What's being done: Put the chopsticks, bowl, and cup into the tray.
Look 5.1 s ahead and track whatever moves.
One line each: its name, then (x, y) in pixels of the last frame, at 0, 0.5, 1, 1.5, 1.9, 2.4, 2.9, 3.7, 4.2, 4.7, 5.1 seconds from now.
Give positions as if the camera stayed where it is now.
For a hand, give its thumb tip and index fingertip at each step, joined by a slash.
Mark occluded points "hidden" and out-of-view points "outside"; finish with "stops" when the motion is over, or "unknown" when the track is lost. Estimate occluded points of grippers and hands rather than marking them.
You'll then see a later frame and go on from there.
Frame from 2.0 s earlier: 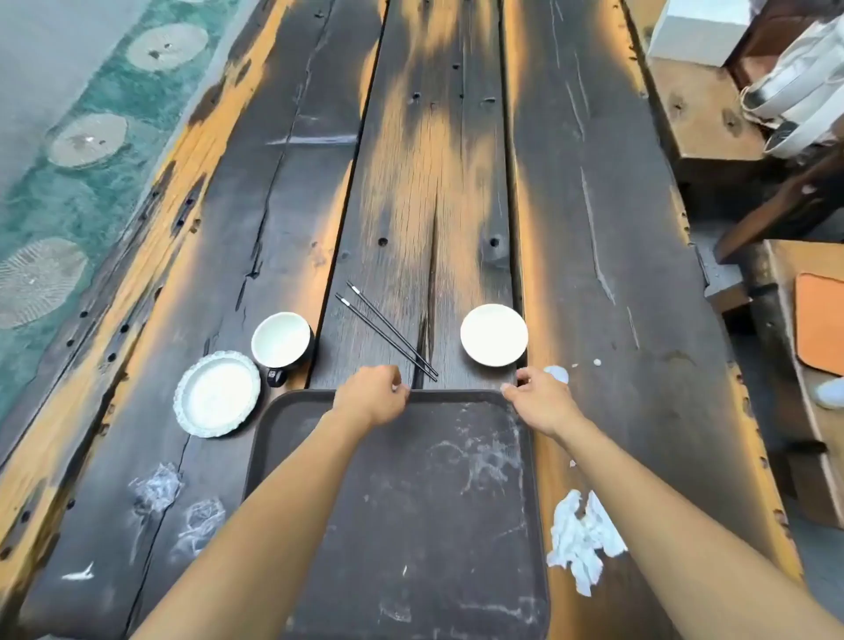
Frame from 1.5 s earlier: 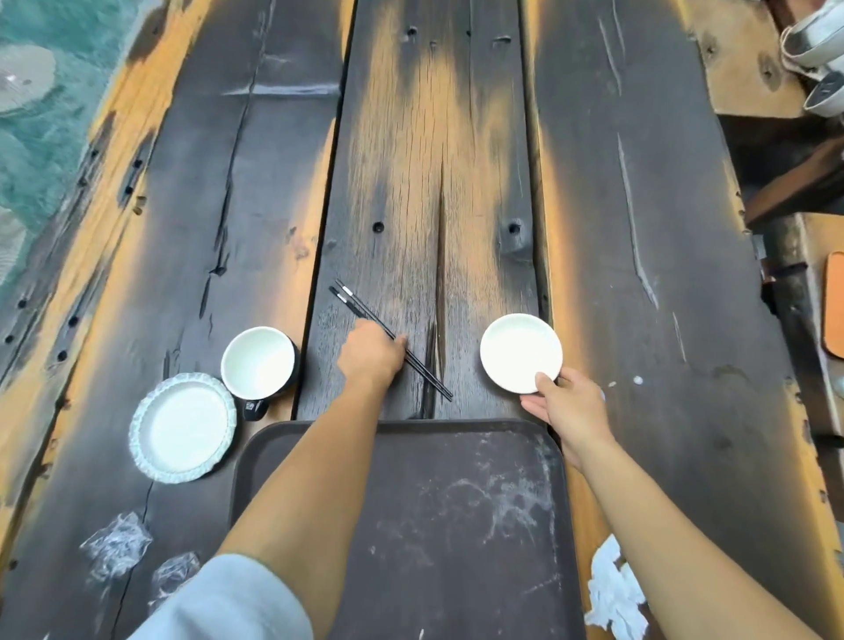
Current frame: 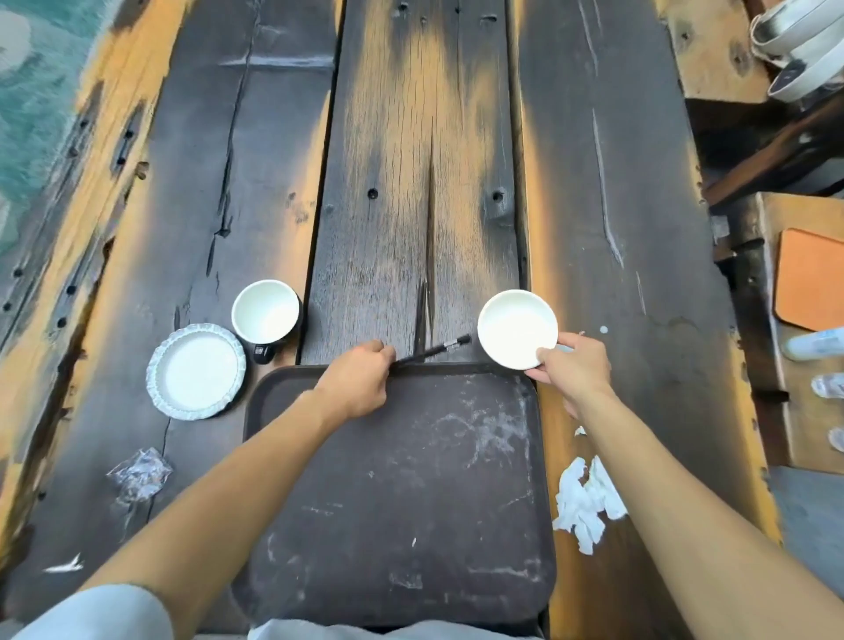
black chopsticks: (402, 360) (386, 393) (387, 385) (384, 382) (386, 381) (387, 383) (376, 385) (386, 384) stops
white bowl: (517, 329) (515, 370) (503, 394) (498, 391) stops
blue-rimmed saucer: (195, 371) (195, 371) (195, 371) (195, 371) (195, 371) (195, 371) (195, 371) (195, 371) (194, 372) (193, 371) (207, 395)
left hand: (379, 371)/(381, 367) (381, 395)/(383, 384) (365, 390)/(384, 376) (361, 393)/(380, 380) (367, 390)/(382, 381) (382, 394)/(380, 386) (348, 402)/(346, 398) (148, 410)/(147, 399) (160, 394)/(160, 390) (159, 394)/(160, 389) (172, 418)/(172, 415)
right hand: (538, 359)/(542, 339) (539, 398)/(539, 379) (526, 419)/(523, 401) (520, 414)/(524, 395) (517, 412)/(525, 395) (522, 404)/(526, 395) (556, 397)/(548, 392) (288, 383)/(282, 385) (240, 357)/(244, 363) (246, 334)/(247, 345) (246, 366)/(253, 373)

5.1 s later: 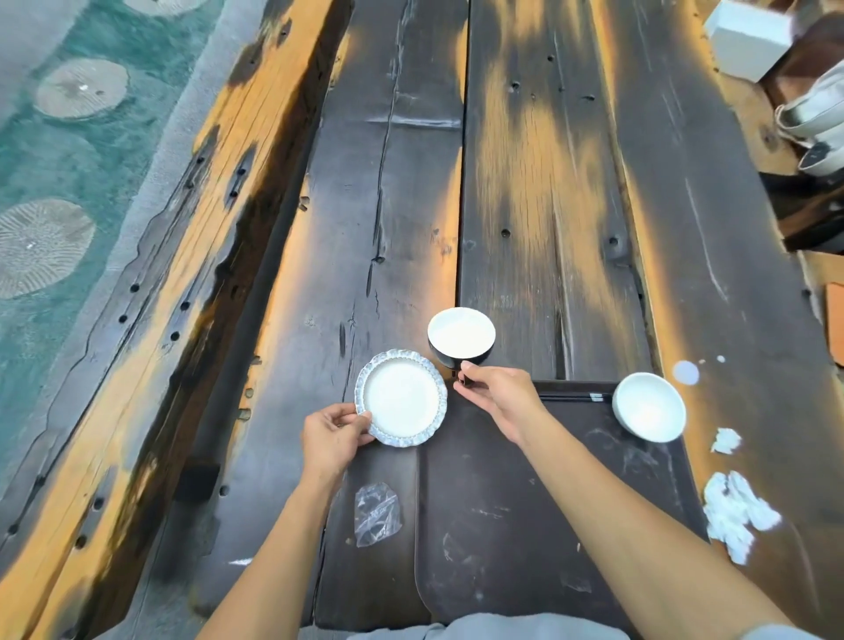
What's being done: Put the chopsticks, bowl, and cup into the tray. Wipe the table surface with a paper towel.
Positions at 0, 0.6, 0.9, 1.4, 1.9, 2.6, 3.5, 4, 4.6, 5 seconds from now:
black cup with white inside: (462, 337) (523, 408) (531, 423) (495, 425) (481, 431) (474, 430) stops
blue-rimmed saucer: (401, 397) (461, 442) (464, 441) (461, 445) (469, 438) stops
large crumpled paper towel: (736, 512) (736, 512) (736, 512) (736, 512) (736, 512) (736, 512) (736, 512) (715, 514) (698, 533) (693, 458)
left hand: (367, 417)/(362, 415) (434, 469)/(430, 469) (440, 478)/(431, 467) (439, 486)/(441, 484) (445, 477)/(444, 478) (447, 481)/(448, 480) (573, 524)/(562, 491) (604, 529)/(590, 479) (599, 527)/(590, 478) (599, 524)/(590, 478)
right hand: (461, 369)/(460, 377) (526, 452)/(522, 457) (534, 463)/(531, 469) (498, 469)/(494, 469) (478, 469)/(472, 480) (473, 468)/(478, 489) (688, 530)/(690, 508) (760, 511)/(746, 496) (733, 540)/(719, 531) (740, 461)/(724, 434)

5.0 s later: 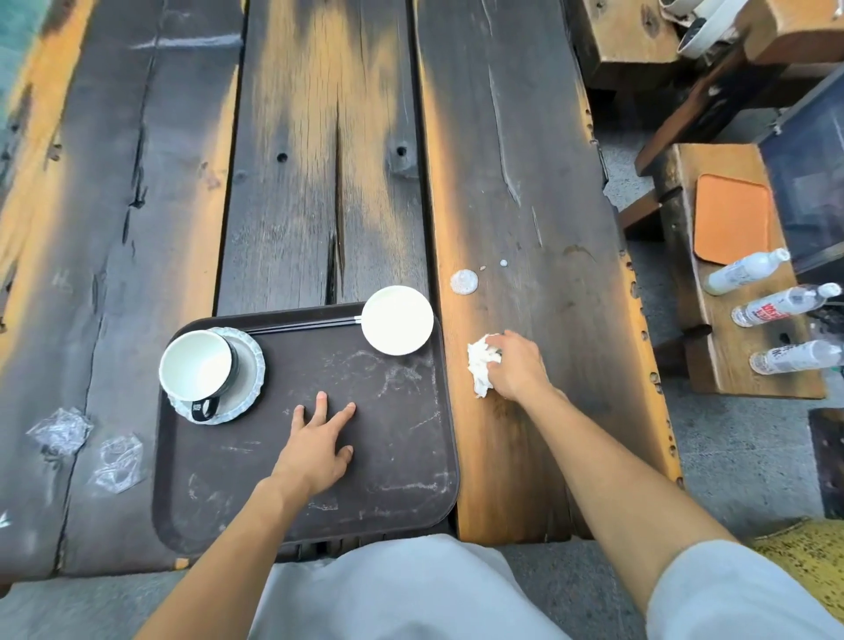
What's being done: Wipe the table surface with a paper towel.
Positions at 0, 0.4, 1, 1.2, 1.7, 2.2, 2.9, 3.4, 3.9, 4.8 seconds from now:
large crumpled paper towel: (480, 368) (432, 389) (397, 432) (412, 431) stops
small crumpled paper towel: (484, 348) (429, 373) hidden hidden hidden hidden hidden hidden hidden (429, 386)
crumpled clear plastic wrapper: (61, 430) (61, 430) (61, 430) (61, 430) (61, 430) (70, 434) (122, 473) (193, 468) (187, 485) (181, 473)
clear plastic wrapper: (119, 463) (119, 463) (119, 463) (119, 463) (119, 463) (106, 485) (137, 521) (205, 498) (199, 496) (199, 496)
left hand: (347, 444)/(350, 401) (347, 447)/(351, 400) (314, 451)/(320, 427) (243, 453)/(252, 435) (51, 469)/(51, 459) (67, 452)/(65, 416) (108, 476)/(109, 473) (175, 463)/(179, 457) (193, 449)/(189, 453) (330, 412)/(337, 413)
right hand: (494, 364)/(489, 339) (448, 391)/(437, 372) (410, 422)/(399, 394) (348, 420)/(340, 399) (118, 464)/(112, 453) (88, 465)/(113, 438) (135, 512)/(153, 502) (203, 490)/(224, 468) (267, 452)/(282, 439) (434, 400)/(428, 387)

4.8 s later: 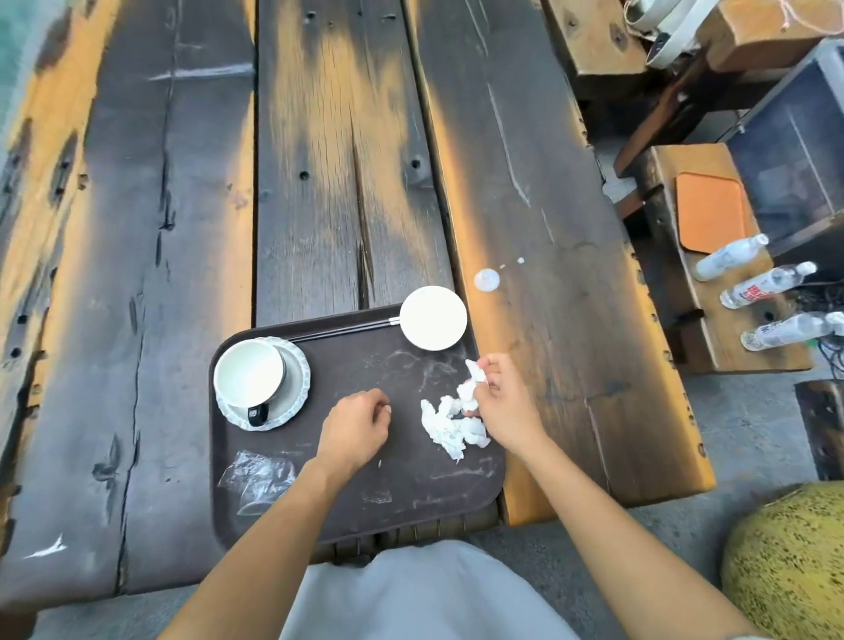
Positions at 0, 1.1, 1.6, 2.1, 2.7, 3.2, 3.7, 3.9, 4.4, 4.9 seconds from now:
small crumpled paper towel: (473, 375) (555, 238) (503, 283) (494, 285) (492, 300) (476, 277) (494, 233) (479, 298) (493, 314) (506, 373)
left hand: (382, 407)/(387, 408) (447, 256)/(445, 228) (447, 251)/(443, 223) (447, 251)/(443, 222) (448, 250)/(443, 221) (448, 250)/(443, 221) (447, 250)/(443, 221) (447, 250)/(443, 221) (446, 251)/(442, 223) (428, 252)/(429, 229)
right hand: (482, 386)/(475, 374) (560, 236)/(559, 237) (513, 292)/(511, 284) (509, 292)/(505, 286) (506, 302)/(498, 296) (487, 277)/(480, 274) (501, 231)/(496, 228) (488, 296)/(480, 295) (505, 315)/(497, 310) (516, 372)/(508, 369)

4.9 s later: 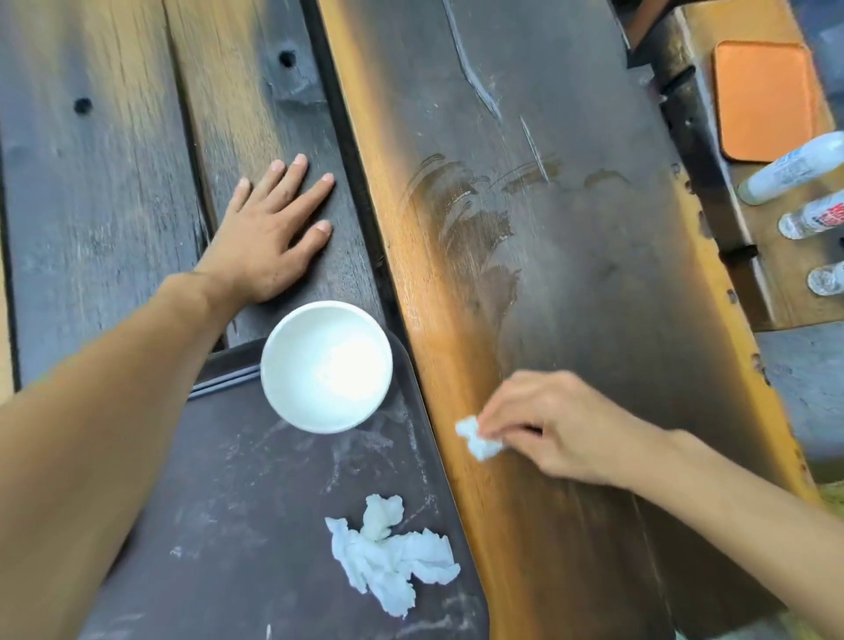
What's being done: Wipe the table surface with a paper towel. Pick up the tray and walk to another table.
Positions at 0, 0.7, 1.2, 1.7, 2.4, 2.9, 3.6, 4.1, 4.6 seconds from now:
black chopsticks: (218, 384) (218, 384) (218, 384) (218, 384) (140, 422) (60, 448) hidden hidden hidden
white bowl: (326, 367) (326, 367) (326, 367) (326, 367) (324, 366) (266, 355) hidden hidden hidden
blue-rimmed saucer: (52, 481) (52, 481) (52, 481) (52, 481) (75, 497) (6, 542) outside hidden hidden
dark brown tray: (231, 528) (231, 528) (231, 528) (251, 530) (251, 534) (224, 555) outside outside hidden
large crumpled paper towel: (389, 558) (389, 558) (389, 558) (389, 558) (391, 550) (374, 555) outside hidden hidden
small crumpled paper towel: (479, 438) (380, 471) (379, 469) (379, 469) (381, 471) (350, 469) outside hidden hidden
left hand: (323, 225)/(324, 179) (223, 544)/(226, 490) outside/(147, 588) outside outside outside unknown
right hand: (497, 437)/(482, 435) (395, 469)/(379, 455) (426, 462)/(426, 424) (428, 474)/(443, 447) (429, 465)/(435, 461) (410, 450)/(417, 444) outside unknown

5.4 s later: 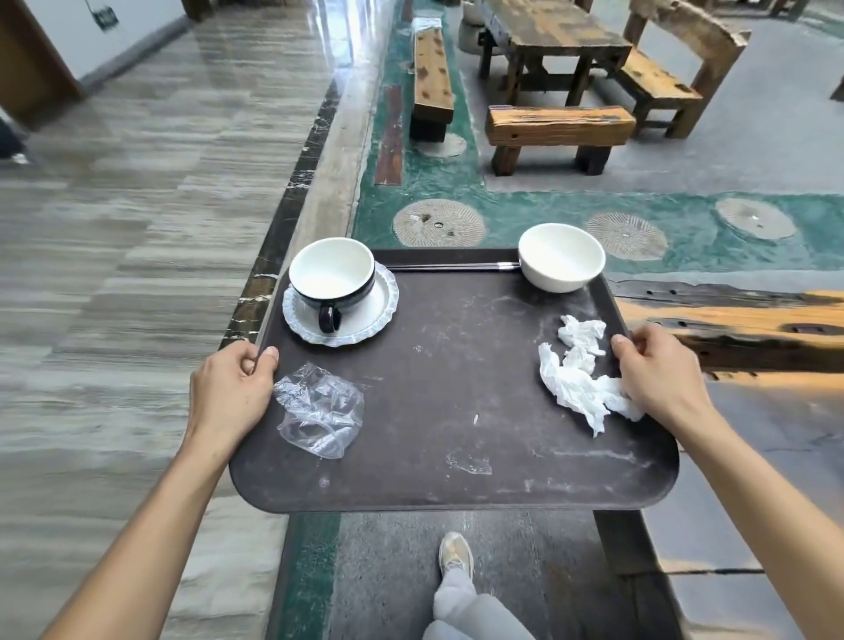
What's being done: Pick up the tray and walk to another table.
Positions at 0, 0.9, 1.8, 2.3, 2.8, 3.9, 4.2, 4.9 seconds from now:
black chopsticks: (443, 267) (422, 162) (399, 105) (424, 69) (425, 55) (427, 24) (436, 15) (452, 3)
white bowl: (561, 257) (500, 137) (453, 79) (475, 42) (469, 31) (460, 4) outside outside
black cup with white inside: (332, 273) (337, 176) (335, 118) (365, 85) (374, 69) (385, 33) (397, 25) (416, 12)
blue-rimmed saucer: (342, 306) (345, 200) (340, 137) (370, 101) (378, 83) (388, 44) (400, 36) (418, 21)
dark brown tray: (451, 373) (428, 232) (397, 153) (429, 112) (428, 89) (426, 47) (438, 37) (451, 21)
large crumpled paper towel: (582, 388) (516, 221) (457, 137) (483, 95) (475, 75) (462, 36) (473, 25) (481, 12)
small crumpled paper towel: (582, 334) (514, 185) (458, 113) (482, 72) (475, 55) (463, 22) (473, 12) (483, 0)
crumpled clear plastic wrapper: (310, 397) (322, 268) (319, 186) (355, 147) (364, 121) (375, 72) (389, 63) (406, 43)
clear plastic wrapper: (326, 426) (333, 287) (326, 200) (363, 159) (371, 131) (380, 80) (395, 71) (410, 49)
left hand: (270, 348)/(258, 373) (296, 215)/(288, 233) (300, 133)/(293, 147) (342, 101)/(336, 113) (353, 79)/(347, 89) (367, 38)/(363, 45) (381, 29)/(377, 37) (402, 12)/(398, 20)
right hand: (618, 335)/(622, 348) (546, 203)/(550, 215) (492, 133)/(496, 142) (507, 93)/(509, 100) (498, 74)/(500, 81) (480, 37)/(481, 44) (490, 27)/(491, 34) (498, 14)/(498, 20)

